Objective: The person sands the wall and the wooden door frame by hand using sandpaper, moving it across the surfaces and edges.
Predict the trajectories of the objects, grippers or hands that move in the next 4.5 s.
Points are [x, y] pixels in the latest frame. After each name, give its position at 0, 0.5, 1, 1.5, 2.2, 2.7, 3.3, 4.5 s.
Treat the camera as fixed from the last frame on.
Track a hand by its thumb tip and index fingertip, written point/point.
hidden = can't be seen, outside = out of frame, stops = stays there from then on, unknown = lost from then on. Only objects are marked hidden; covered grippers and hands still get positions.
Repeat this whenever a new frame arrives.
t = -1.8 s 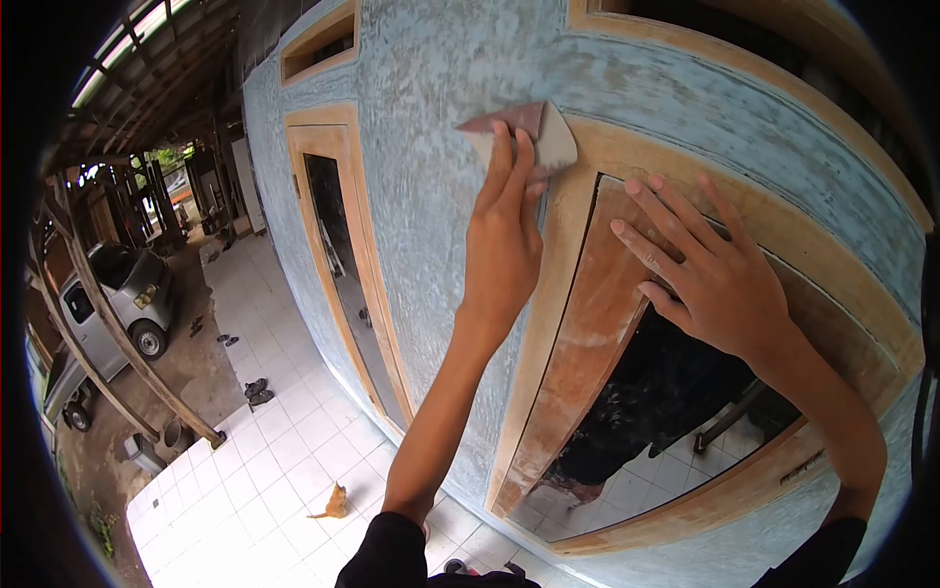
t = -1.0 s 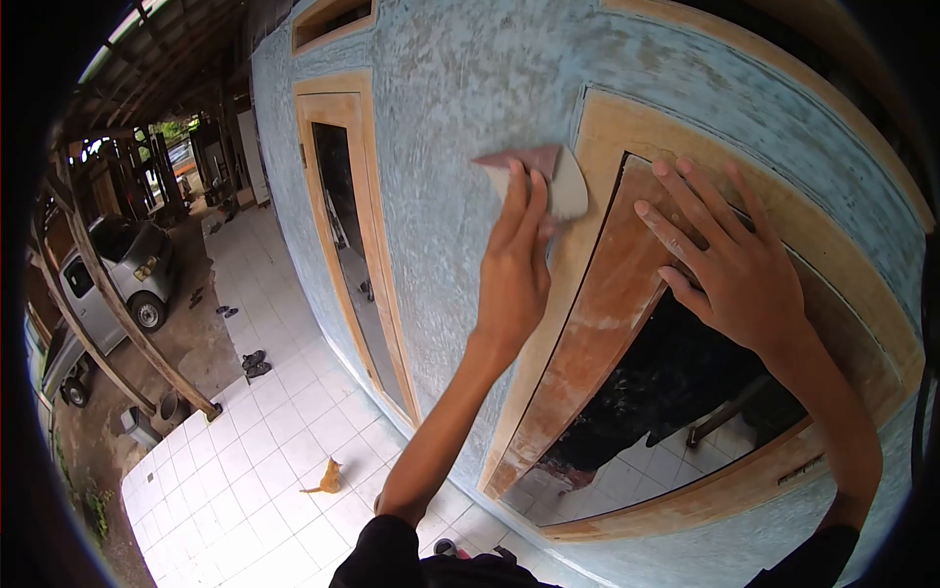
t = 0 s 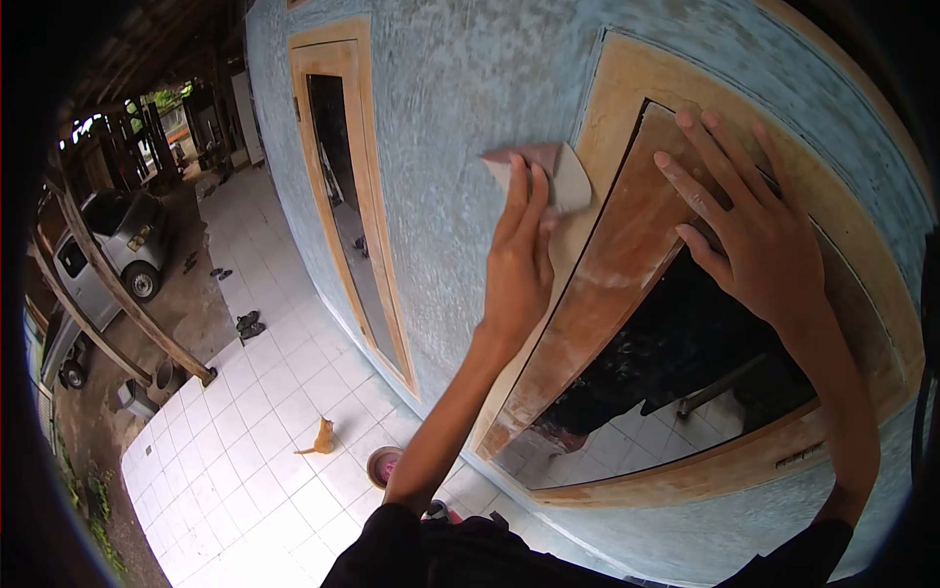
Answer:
folded sheet of sandpaper: [540, 173] [543, 175] [547, 197] [549, 228] [537, 206] [538, 220] [535, 170] [543, 161]
left hand: [542, 219]/[543, 165] [548, 224]/[545, 168] [550, 242]/[550, 190] [551, 263]/[552, 213] [540, 253]/[538, 199] [537, 256]/[538, 204] [536, 217]/[539, 164] [545, 207]/[548, 151]

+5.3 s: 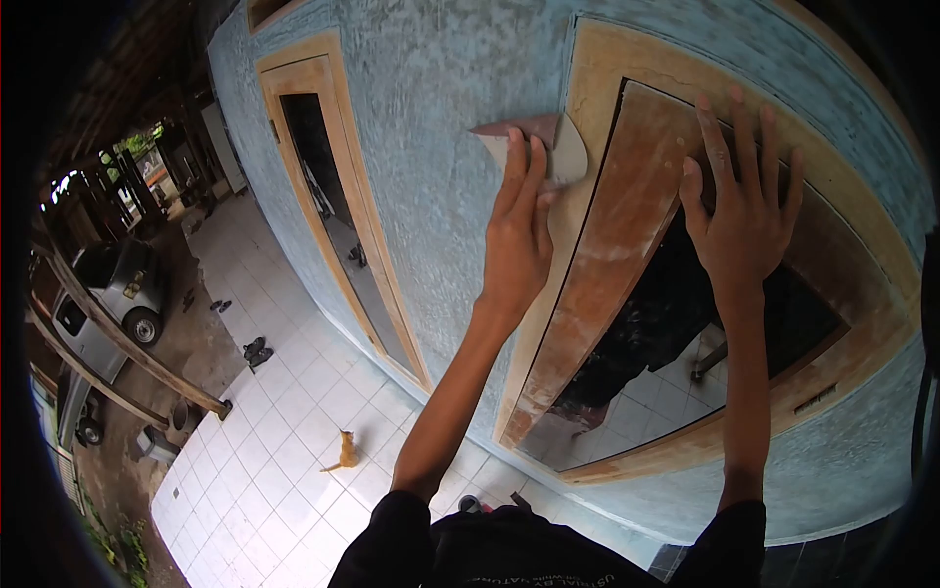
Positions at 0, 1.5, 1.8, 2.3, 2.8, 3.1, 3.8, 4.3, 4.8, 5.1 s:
folded sheet of sandpaper: [535, 147] [537, 152] [539, 158] [533, 163] [526, 252] [510, 243] [504, 241] [506, 240] [518, 247] [520, 235]
left hand: [538, 193]/[539, 138] [541, 198]/[541, 144] [542, 200]/[543, 147] [535, 205]/[539, 154] [539, 282]/[523, 244] [527, 272]/[510, 234] [520, 268]/[503, 233] [522, 269]/[504, 233] [529, 276]/[513, 237] [533, 269]/[517, 227]

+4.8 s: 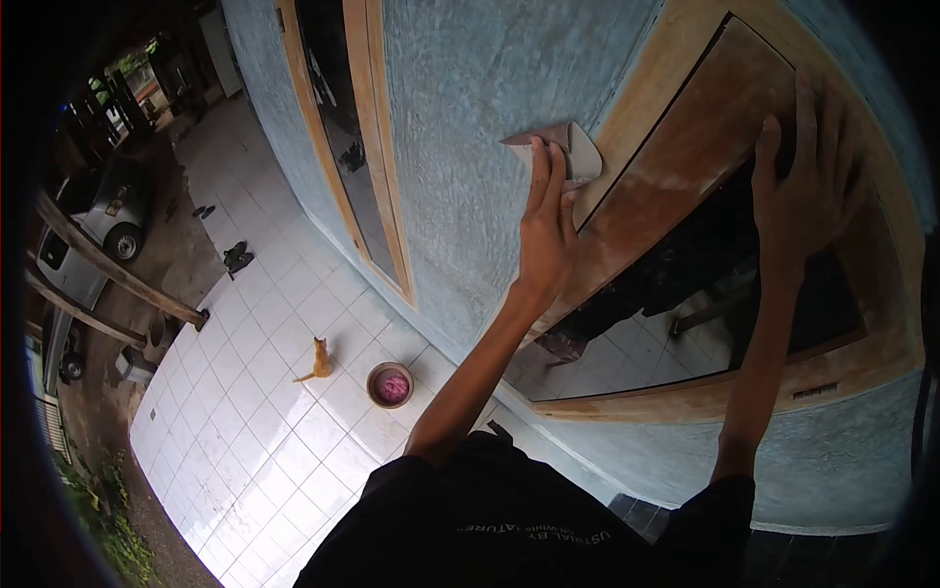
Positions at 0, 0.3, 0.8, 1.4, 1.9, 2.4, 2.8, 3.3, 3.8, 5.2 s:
folded sheet of sandpaper: [558, 153] [563, 139] [569, 129] [568, 94] [574, 107] [579, 113] [578, 103] [587, 66] [606, 27] [631, 32]
left hand: [565, 186]/[556, 141] [570, 179]/[562, 130] [573, 162]/[569, 115] [574, 137]/[571, 88] [576, 142]/[580, 95] [580, 147]/[586, 102] [581, 139]/[589, 91] [585, 111]/[595, 57] [602, 79]/[614, 25] [625, 73]/[647, 21]

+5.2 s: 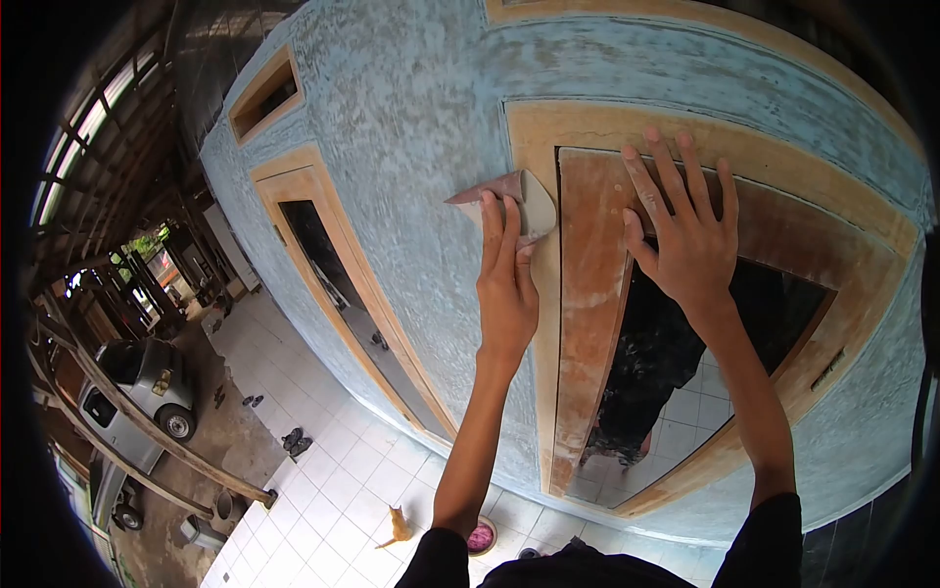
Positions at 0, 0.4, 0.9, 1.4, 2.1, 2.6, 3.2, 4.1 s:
folded sheet of sandpaper: [507, 207] [506, 191] [491, 126] [483, 75] [509, 59] [555, 70] [550, 49] [555, 53]
left hand: [519, 241]/[512, 192] [518, 225]/[510, 174] [504, 163]/[492, 116] [499, 113]/[488, 71] [527, 100]/[515, 54] [570, 112]/[561, 62] [567, 92]/[555, 48] [569, 93]/[561, 50]
right hand: [635, 207]/[623, 150] [633, 209]/[625, 151] [630, 210]/[623, 150] [625, 214]/[624, 150] [618, 221]/[616, 154] [674, 149]/[687, 70] [678, 151]/[690, 75] unknown

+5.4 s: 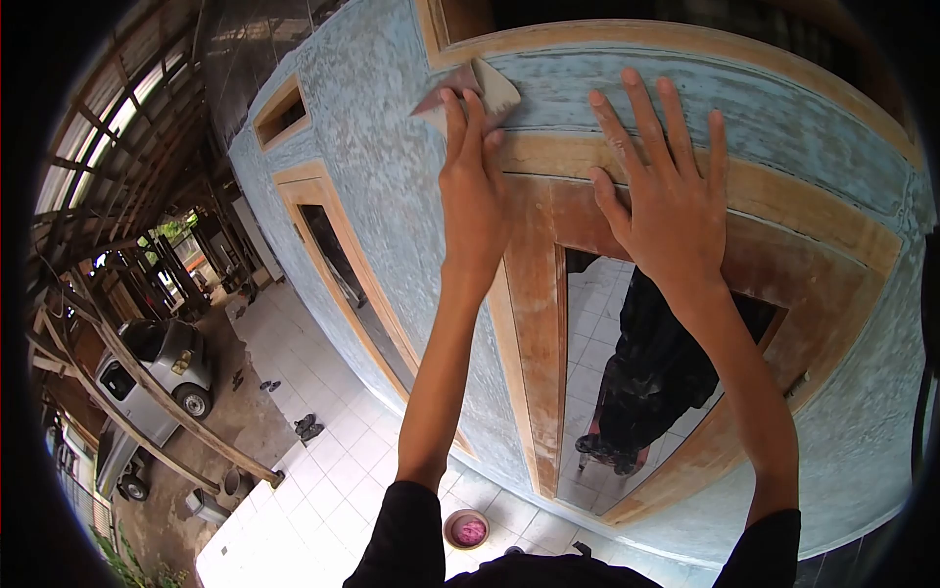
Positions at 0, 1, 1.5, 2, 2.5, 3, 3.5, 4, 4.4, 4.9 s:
folded sheet of sandpaper: [468, 97] [450, 90] [452, 100] [422, 87] [435, 100] [438, 107] [417, 100] [440, 95] [450, 100] [442, 96]
left hand: [485, 129]/[478, 93] [472, 123]/[464, 91] [472, 133]/[455, 94] [448, 102]/[435, 74] [463, 128]/[445, 95] [459, 132]/[444, 103] [447, 115]/[437, 92] [467, 111]/[449, 87] [472, 125]/[457, 95] [469, 122]/[458, 90]

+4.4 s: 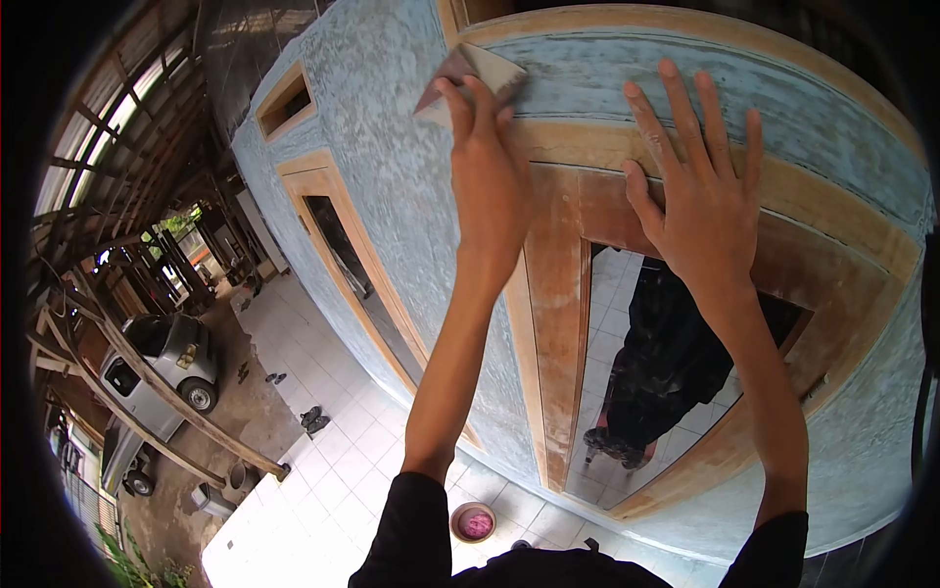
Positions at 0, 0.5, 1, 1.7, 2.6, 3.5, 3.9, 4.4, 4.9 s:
folded sheet of sandpaper: [470, 84] [461, 79] [434, 77] [447, 65] [475, 62] [480, 65] [492, 66] [487, 54] [492, 51]
left hand: [494, 111]/[477, 78] [490, 107]/[478, 73] [470, 91]/[458, 63] [484, 85]/[467, 53] [512, 93]/[490, 53] [489, 100]/[478, 56] [500, 107]/[492, 58] [509, 94]/[499, 45] [519, 85]/[510, 39]

